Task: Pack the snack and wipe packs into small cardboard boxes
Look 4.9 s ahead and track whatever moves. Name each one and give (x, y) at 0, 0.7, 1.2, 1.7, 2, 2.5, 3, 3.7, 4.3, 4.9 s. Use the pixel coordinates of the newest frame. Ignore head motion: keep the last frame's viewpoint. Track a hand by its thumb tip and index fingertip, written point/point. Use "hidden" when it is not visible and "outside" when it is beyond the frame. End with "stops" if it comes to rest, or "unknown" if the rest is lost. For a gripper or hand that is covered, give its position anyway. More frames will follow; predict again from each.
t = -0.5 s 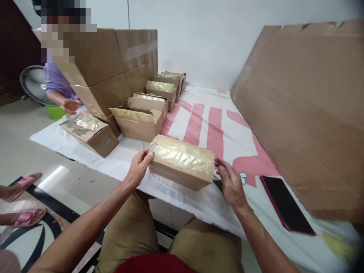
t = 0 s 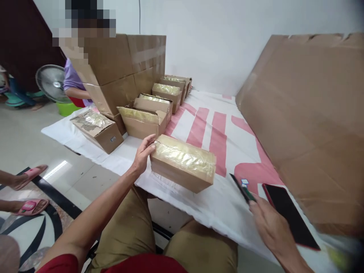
small taped cardboard box: (183, 163) (177, 165) (181, 163) (180, 164) (180, 164) (181, 163) (181, 164) (179, 170) (179, 166) (179, 163)
green-handled knife: (248, 194) (169, 144) (195, 155) (250, 184) (216, 165) (226, 167) (228, 197) (229, 202) stops
pink wipes pack with white lid: hidden hidden hidden hidden hidden hidden hidden (179, 162) (179, 162) (171, 160)
left hand: (155, 145)/(156, 136) (157, 152)/(164, 139) (155, 152)/(162, 140) (155, 151)/(162, 140) (155, 152)/(162, 140) (155, 151)/(161, 140) (158, 155)/(155, 145) (154, 162)/(149, 162) (153, 164)/(150, 163) (151, 167)/(151, 162)
right hand: (248, 198)/(242, 193) (179, 148)/(181, 151) (203, 159)/(209, 166) (253, 178)/(256, 190) (218, 163)/(217, 170) (229, 164)/(240, 173) (229, 199)/(226, 193) (199, 152)/(195, 153) (195, 139)/(192, 140) (178, 157)/(178, 160)

